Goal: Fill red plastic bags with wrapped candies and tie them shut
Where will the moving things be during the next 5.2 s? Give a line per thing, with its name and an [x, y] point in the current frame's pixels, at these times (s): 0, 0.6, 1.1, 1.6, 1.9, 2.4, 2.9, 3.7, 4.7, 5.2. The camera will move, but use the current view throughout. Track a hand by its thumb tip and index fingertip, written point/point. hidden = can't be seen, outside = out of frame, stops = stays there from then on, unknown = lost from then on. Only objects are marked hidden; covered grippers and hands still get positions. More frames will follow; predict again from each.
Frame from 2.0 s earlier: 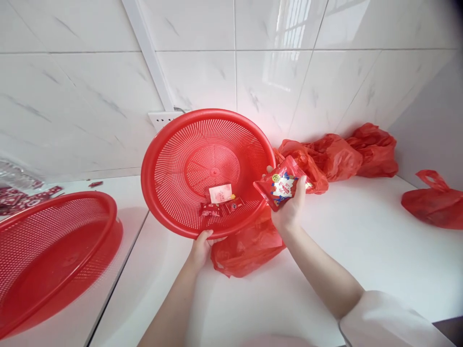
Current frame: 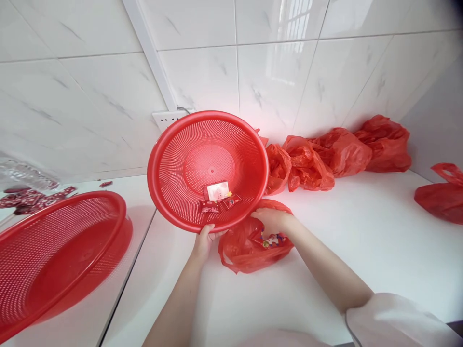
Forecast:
small red candy packet with black lettering: [231, 201] [232, 202] [234, 209] [256, 189] [262, 196] [258, 199] [265, 190] [256, 208] [261, 202] [259, 195]
right hand: [265, 237]/[249, 219] [240, 215]/[238, 206] [240, 212]/[242, 215] [261, 188]/[257, 197] [267, 181]/[261, 204] [263, 189]/[268, 208] [276, 173]/[268, 193] [264, 191]/[273, 215] [256, 198]/[261, 206] [261, 183]/[257, 198]

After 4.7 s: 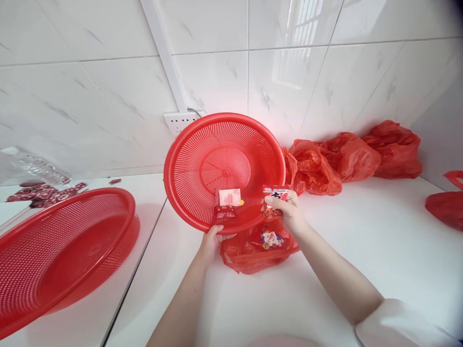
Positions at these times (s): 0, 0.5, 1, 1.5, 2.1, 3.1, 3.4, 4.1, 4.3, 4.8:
small round red plastic basket: [225, 173] [225, 174] [225, 173] [225, 174] [226, 174] [225, 178] [218, 180] [208, 189] [210, 188] [211, 182]
small red candy packet with black lettering: [275, 200] [272, 194] [275, 195] [270, 188] [271, 195] [269, 201] [265, 200] [208, 223] [188, 220] [182, 226]
left hand: [225, 225]/[231, 219] [225, 224]/[231, 218] [225, 224]/[230, 219] [225, 224]/[230, 218] [225, 224]/[231, 219] [221, 222]/[226, 216] [212, 213]/[216, 214] [219, 225]/[223, 231] [190, 217]/[202, 225] [176, 220]/[191, 212]
right hand: [265, 198]/[269, 206] [270, 183]/[265, 199] [273, 184]/[272, 199] [272, 179]/[263, 183] [266, 185]/[261, 190] [262, 191]/[266, 207] [274, 184]/[254, 195] [224, 217]/[208, 211] [217, 230]/[211, 219] [231, 212]/[228, 212]

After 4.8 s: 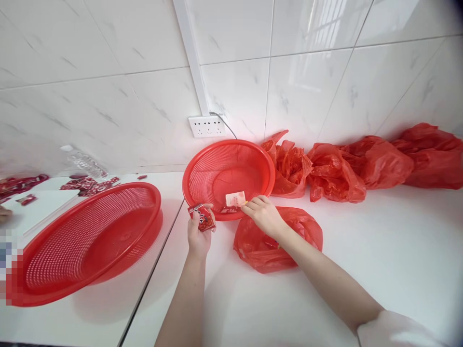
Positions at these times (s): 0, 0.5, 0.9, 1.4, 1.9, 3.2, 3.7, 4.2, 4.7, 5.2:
small round red plastic basket: [229, 180] [242, 149] [249, 152] [231, 179] [242, 179] [240, 180] [212, 185] stops
small red candy packet with black lettering: [203, 218] [216, 217] [209, 213] [202, 212] [210, 212] [210, 214] [186, 216] [179, 218] [225, 226] [244, 222]
pale pink and white snack packet: [235, 200] [235, 200] [235, 200] [235, 200] [235, 200] [245, 219] [263, 203] [277, 215] [278, 238] [278, 238]
dark red wrapped candy: [229, 210] [229, 210] [229, 210] [229, 210] [233, 215] [273, 235] [273, 235] [273, 235] hidden hidden
left hand: [199, 212]/[211, 206] [220, 210]/[225, 216] [206, 205]/[215, 208] [198, 205]/[205, 199] [208, 207]/[217, 203] [209, 206]/[216, 204] [182, 208]/[188, 205] [173, 210]/[172, 211] [229, 220]/[230, 233] [241, 219]/[245, 228]
right hand: [247, 209]/[244, 210] [270, 192]/[263, 192] [270, 193]/[265, 193] [249, 223]/[248, 218] [232, 238]/[226, 210] [241, 230]/[234, 221] [258, 205]/[264, 212] [274, 216]/[281, 216] [254, 217]/[260, 222] [246, 215]/[251, 228]

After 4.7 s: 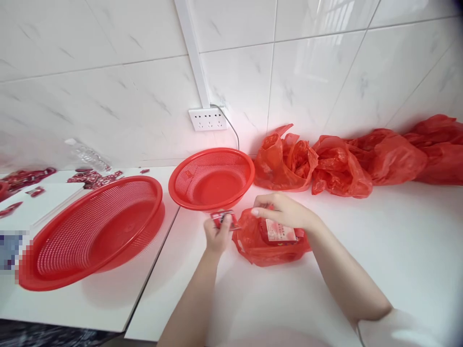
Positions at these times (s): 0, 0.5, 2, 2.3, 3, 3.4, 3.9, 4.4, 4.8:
small red candy packet with black lettering: [224, 220] [243, 217] [243, 221] [242, 221] [253, 226] [249, 232] [247, 228] [245, 219] [275, 227]
left hand: [228, 214]/[229, 227] [241, 213]/[245, 223] [244, 219]/[246, 224] [245, 220]/[249, 227] [259, 228]/[257, 237] [260, 231]/[256, 240] [258, 227]/[252, 238] [247, 218]/[247, 228] [264, 233]/[263, 231]
right hand: [253, 212]/[259, 217] [245, 209]/[250, 222] [243, 213]/[265, 222] [242, 214]/[260, 230] [247, 223]/[261, 226] [244, 219]/[255, 230] [244, 220]/[254, 228] [244, 207]/[248, 220] [267, 219]/[274, 229]

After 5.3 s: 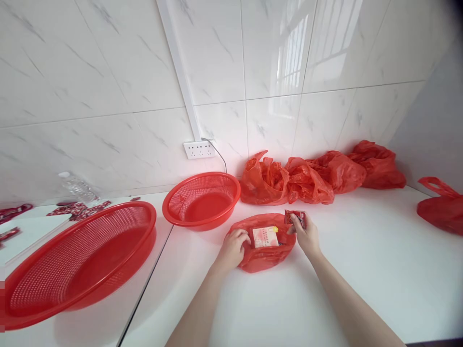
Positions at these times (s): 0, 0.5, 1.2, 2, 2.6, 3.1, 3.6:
small red candy packet with black lettering: [295, 219] [289, 222] [287, 229] [275, 239] [273, 243] [274, 236] [263, 212]
left hand: [239, 248]/[251, 245] [245, 237]/[251, 234] outside outside unknown
right hand: [292, 216]/[291, 219] [288, 223]/[284, 220] [282, 228]/[280, 228] [273, 240]/[272, 239] [274, 244]/[271, 242] [270, 241]/[281, 246] [261, 211]/[261, 221]

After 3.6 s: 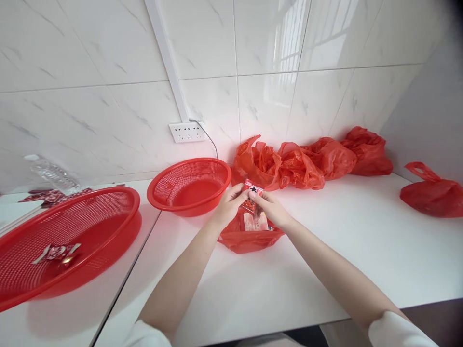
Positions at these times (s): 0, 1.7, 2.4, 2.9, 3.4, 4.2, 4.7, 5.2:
small red candy packet with black lettering: [252, 195] [244, 199] [245, 194] [245, 199] [245, 188] [248, 195] [254, 190] [252, 205]
left hand: [251, 191]/[254, 195] [253, 199]/[243, 205] [252, 198]/[247, 197] [247, 196]/[245, 198] [247, 193]/[245, 192] [252, 199]/[251, 199] [251, 202]/[255, 200] [252, 210]/[248, 213]
right hand: [249, 193]/[250, 204] [249, 190]/[263, 201] [251, 187]/[255, 192] [251, 198]/[250, 200] [255, 190]/[253, 191] [249, 200]/[257, 203] [254, 191]/[257, 201] [249, 200]/[261, 206]

